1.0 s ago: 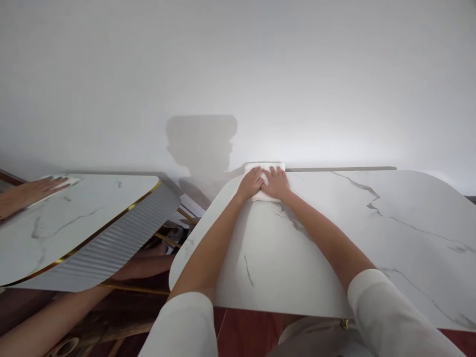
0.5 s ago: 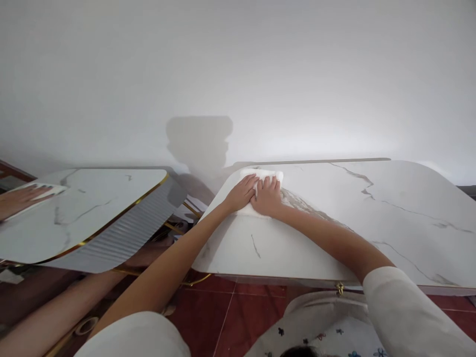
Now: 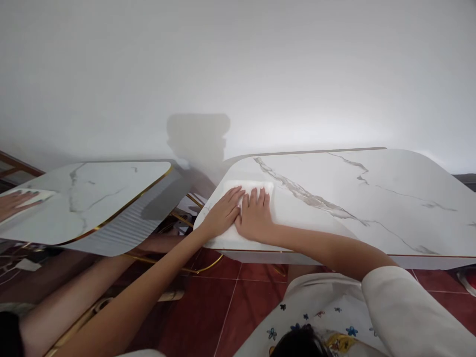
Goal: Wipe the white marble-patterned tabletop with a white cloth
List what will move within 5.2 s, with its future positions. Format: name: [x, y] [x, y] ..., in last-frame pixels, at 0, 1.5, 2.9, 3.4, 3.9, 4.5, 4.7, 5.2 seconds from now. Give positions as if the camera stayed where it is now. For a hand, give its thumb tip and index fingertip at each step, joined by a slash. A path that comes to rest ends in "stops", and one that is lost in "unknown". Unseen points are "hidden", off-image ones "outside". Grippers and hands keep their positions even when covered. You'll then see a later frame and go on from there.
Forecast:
folded white cloth: [246, 211] [278, 161] [270, 216] [293, 218] [289, 172] [283, 161] [292, 160] [294, 167]
left hand: [239, 206]/[246, 193] [276, 158]/[279, 152] [264, 211]/[271, 195] [289, 212]/[292, 195] [287, 169]/[288, 161] [281, 157]/[284, 152] [290, 156]/[292, 150] [293, 164]/[295, 156]
right hand: [237, 215]/[247, 193] [278, 161]/[279, 152] [265, 219]/[271, 197] [292, 220]/[293, 198] [288, 174]/[289, 162] [283, 161]/[283, 151] [292, 160]/[292, 150] [295, 169]/[296, 157]

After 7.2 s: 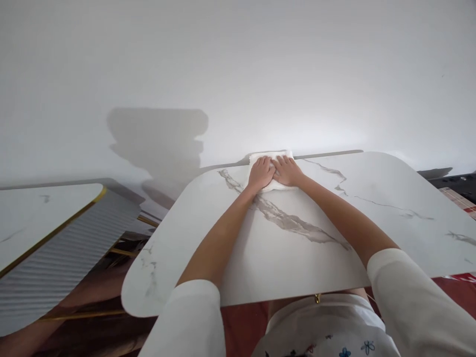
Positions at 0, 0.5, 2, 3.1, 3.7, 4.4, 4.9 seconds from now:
folded white cloth: [272, 172] [282, 168] [279, 249] [282, 172] [292, 168] [295, 173] [296, 192]
left hand: [271, 168]/[273, 160] [280, 163]/[280, 158] [279, 243]/[279, 219] [285, 167]/[284, 160] [296, 162]/[294, 158] [299, 170]/[296, 160] [299, 188]/[297, 175]
right hand: [273, 174]/[272, 160] [282, 169]/[280, 157] [282, 256]/[279, 225] [285, 173]/[282, 160] [295, 169]/[292, 156] [298, 176]/[296, 161] [299, 196]/[296, 178]

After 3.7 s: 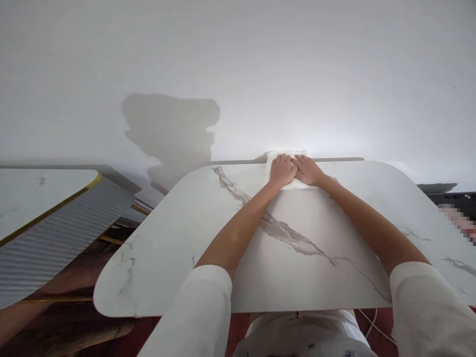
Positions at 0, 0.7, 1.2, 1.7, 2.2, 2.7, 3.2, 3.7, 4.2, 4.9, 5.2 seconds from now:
folded white cloth: [289, 171] [291, 177] [289, 197] [279, 250] [296, 233] [290, 182] [288, 170] [299, 169] [302, 182] [300, 237] [314, 252]
left hand: [293, 165]/[292, 161] [295, 174]/[293, 164] [293, 193]/[292, 180] [282, 244]/[282, 218] [300, 229]/[297, 207] [295, 179]/[293, 169] [291, 164]/[292, 161] [305, 165]/[303, 158] [307, 181]/[303, 169] [303, 236]/[300, 212] [318, 249]/[311, 220]
right hand: [292, 173]/[290, 159] [294, 180]/[293, 165] [292, 202]/[291, 182] [285, 255]/[283, 224] [300, 241]/[297, 213] [293, 187]/[291, 171] [292, 171]/[290, 159] [305, 171]/[302, 159] [305, 187]/[304, 171] [306, 245]/[303, 217] [323, 258]/[315, 227]

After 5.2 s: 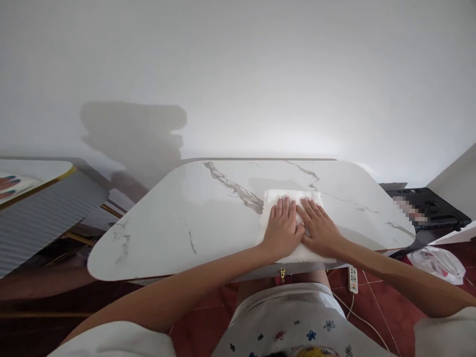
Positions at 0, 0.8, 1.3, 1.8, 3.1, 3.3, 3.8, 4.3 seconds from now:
folded white cloth: [295, 225] [289, 176] [284, 166] [292, 167] [293, 217] [295, 224] [304, 209] [294, 178]
left hand: [298, 222]/[293, 201] [294, 173]/[290, 164] [289, 161]/[288, 158] [298, 163]/[294, 157] [299, 216]/[294, 196] [301, 223]/[295, 202] [310, 208]/[305, 191] [299, 175]/[296, 167]
right hand: [301, 229]/[295, 206] [292, 179]/[290, 166] [289, 166]/[286, 157] [297, 168]/[294, 159] [299, 223]/[295, 200] [302, 230]/[297, 206] [310, 216]/[306, 194] [298, 180]/[296, 168]

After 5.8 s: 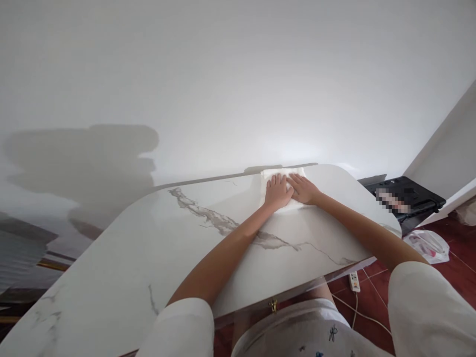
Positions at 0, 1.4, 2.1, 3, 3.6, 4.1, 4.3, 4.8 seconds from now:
folded white cloth: [285, 188] [304, 227] [286, 182] [288, 175] [293, 187] [297, 217] [301, 231] [320, 236]
left hand: [290, 187]/[286, 177] [313, 226]/[302, 205] [292, 179]/[288, 172] [292, 171]/[289, 165] [299, 185]/[293, 175] [306, 217]/[297, 199] [311, 232]/[300, 209] [332, 236]/[317, 212]
right hand: [289, 193]/[286, 179] [311, 234]/[302, 208] [291, 185]/[287, 173] [293, 175]/[288, 166] [298, 190]/[293, 177] [304, 222]/[296, 202] [309, 238]/[300, 213] [328, 243]/[317, 216]

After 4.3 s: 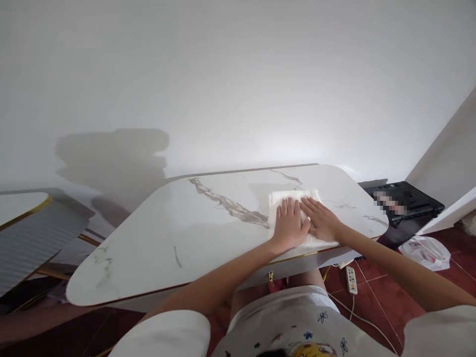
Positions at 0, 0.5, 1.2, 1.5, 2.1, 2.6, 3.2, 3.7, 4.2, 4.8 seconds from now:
folded white cloth: [297, 218] [313, 223] [300, 182] [298, 174] [303, 171] [307, 177] [315, 201] [318, 214] [322, 196] [310, 175]
left hand: [306, 218]/[297, 200] [323, 222]/[312, 203] [306, 180]/[302, 172] [302, 172]/[300, 165] [309, 167]/[305, 162] [314, 175]/[308, 167] [324, 200]/[316, 187] [329, 214]/[318, 196] [333, 194]/[324, 182] [316, 172]/[312, 166]
right hand: [304, 224]/[297, 203] [321, 230]/[312, 206] [305, 185]/[302, 173] [301, 176]/[299, 166] [309, 171]/[305, 163] [312, 179]/[308, 169] [321, 206]/[317, 189] [326, 221]/[318, 198] [331, 199]/[325, 184] [315, 177]/[311, 167]

